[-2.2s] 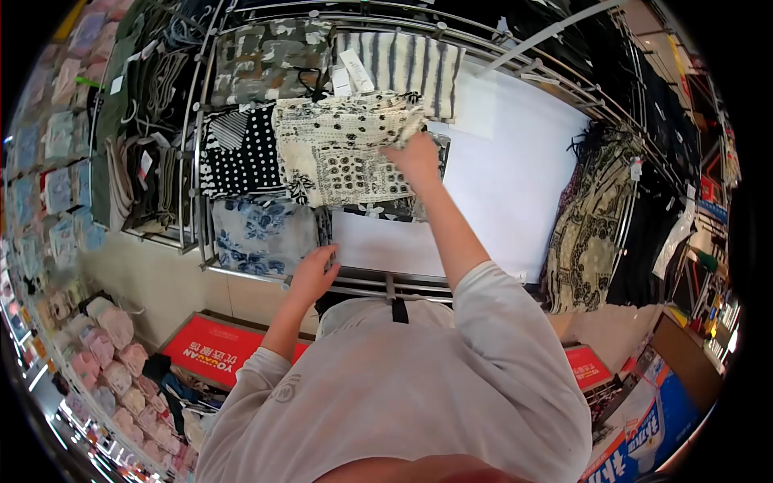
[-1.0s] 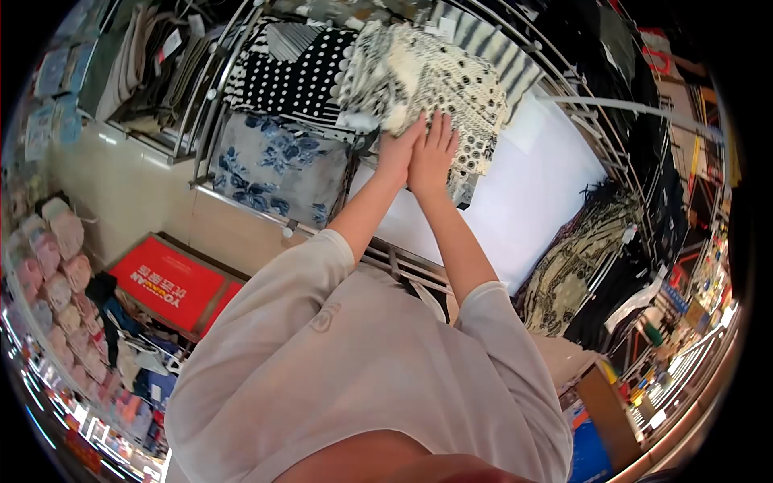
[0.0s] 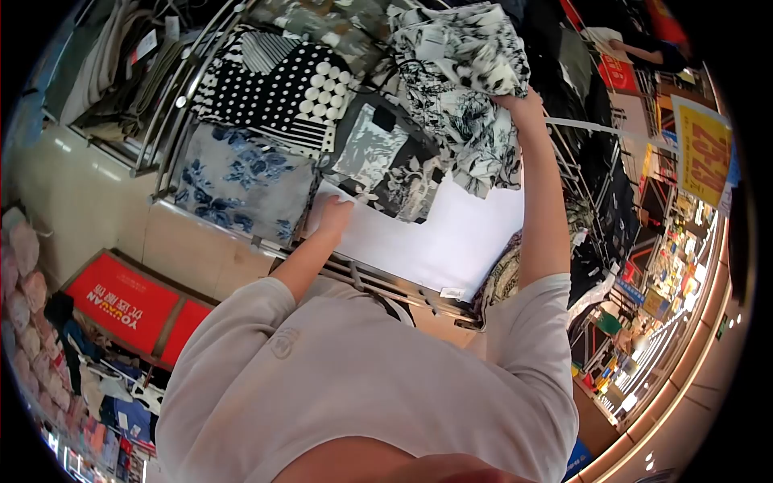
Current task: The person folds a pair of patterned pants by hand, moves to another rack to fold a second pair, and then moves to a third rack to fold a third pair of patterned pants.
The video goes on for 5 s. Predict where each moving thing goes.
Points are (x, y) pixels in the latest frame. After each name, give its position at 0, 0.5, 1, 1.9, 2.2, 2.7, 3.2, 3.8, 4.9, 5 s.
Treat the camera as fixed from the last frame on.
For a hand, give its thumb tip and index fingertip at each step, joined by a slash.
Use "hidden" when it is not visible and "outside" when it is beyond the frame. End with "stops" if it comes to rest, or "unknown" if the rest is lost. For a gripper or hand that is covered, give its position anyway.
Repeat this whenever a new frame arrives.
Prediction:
cream patterned pants: (449, 132) (472, 177) (488, 212) (471, 230) (461, 222) (459, 206) (507, 128) (394, 171) (407, 167) (397, 180)
stack of black-white and cream printed pants: (465, 91) (541, 202) (469, 227) (442, 241) (429, 236) (431, 235) (468, 179) (354, 166) (358, 155) (358, 155)
folded gray and black patchwork pants: (384, 157) (424, 177) (442, 189) (313, 14) (250, 59) (248, 66) (250, 60) stops
left hand: (355, 198)/(346, 193) (362, 167)/(359, 162) (378, 164)/(375, 157) (241, 15)/(256, 7) (204, 68)/(209, 65) (223, 103)/(225, 102) (334, 193)/(334, 181) (353, 223)/(354, 214) (361, 190)/(368, 189) (352, 220)/(358, 219)
right hand: (492, 92)/(497, 76) (557, 211)/(564, 196) (480, 246)/(486, 237) (446, 260)/(456, 246) (436, 252)/(448, 238) (449, 233)/(463, 223) (486, 185)/(505, 171) (367, 211)/(372, 192) (421, 208)/(426, 201) (409, 236)/(410, 232)

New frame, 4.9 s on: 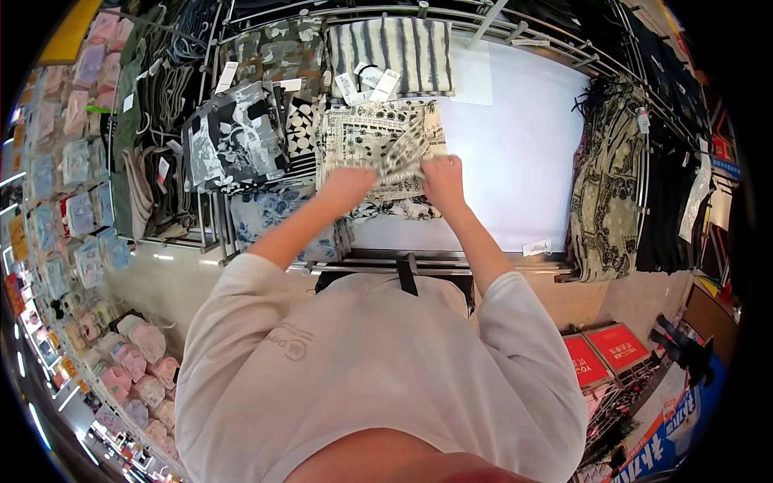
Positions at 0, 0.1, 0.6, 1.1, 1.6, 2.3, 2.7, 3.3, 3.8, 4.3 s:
cream patterned pants: (389, 145) (387, 161) (391, 179) (388, 183) (380, 183) (368, 191) (364, 194) (375, 201) (384, 204) (400, 205)
left hand: (359, 186)/(366, 182) (364, 215)/(370, 212) (379, 254)/(383, 245) (351, 152)/(330, 137) (368, 179)/(354, 182) (325, 199)/(317, 181) (342, 217)/(341, 199) (373, 190)/(379, 174) (408, 191)/(410, 178) (409, 185)/(411, 167)
right hand: (429, 173)/(426, 165) (431, 206)/(427, 202) (438, 243)/(434, 236) (422, 160)/(430, 138) (412, 176)/(424, 150) (385, 153)/(383, 136) (400, 199)/(397, 195) (395, 216)/(404, 198) (412, 218)/(416, 198) (425, 220)/(426, 206)

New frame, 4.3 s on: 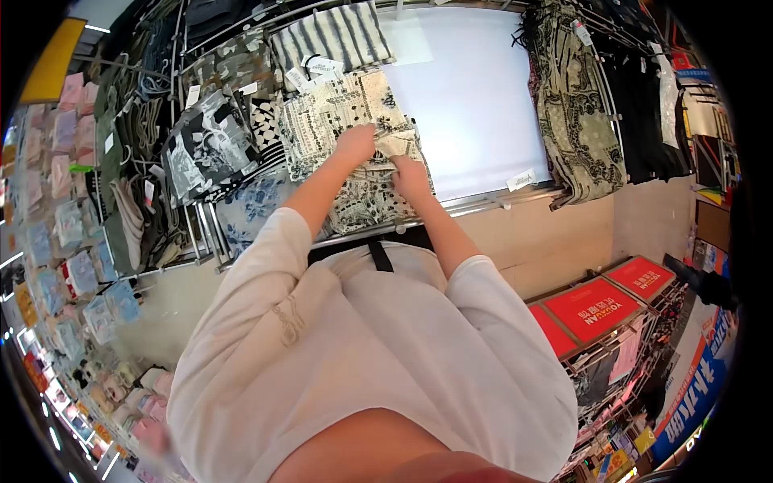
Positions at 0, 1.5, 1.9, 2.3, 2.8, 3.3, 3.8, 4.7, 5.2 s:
cream patterned pants: (368, 163) (383, 452) outside (429, 473) (508, 438) (548, 399) (549, 397) (564, 405) (584, 390)
left hand: (370, 142)/(369, 127) outside outside (416, 481)/(409, 472) (514, 436)/(512, 424) (543, 412)/(544, 390) (550, 397)/(548, 376) (552, 418)/(568, 391) (576, 407)/(594, 383)
right hand: (396, 171)/(393, 158) outside (405, 476)/(399, 471) (458, 456)/(447, 457) (515, 434)/(515, 430) (559, 390)/(559, 381) (580, 374)/(576, 370) (577, 394)/(582, 389) (590, 376)/(593, 371)

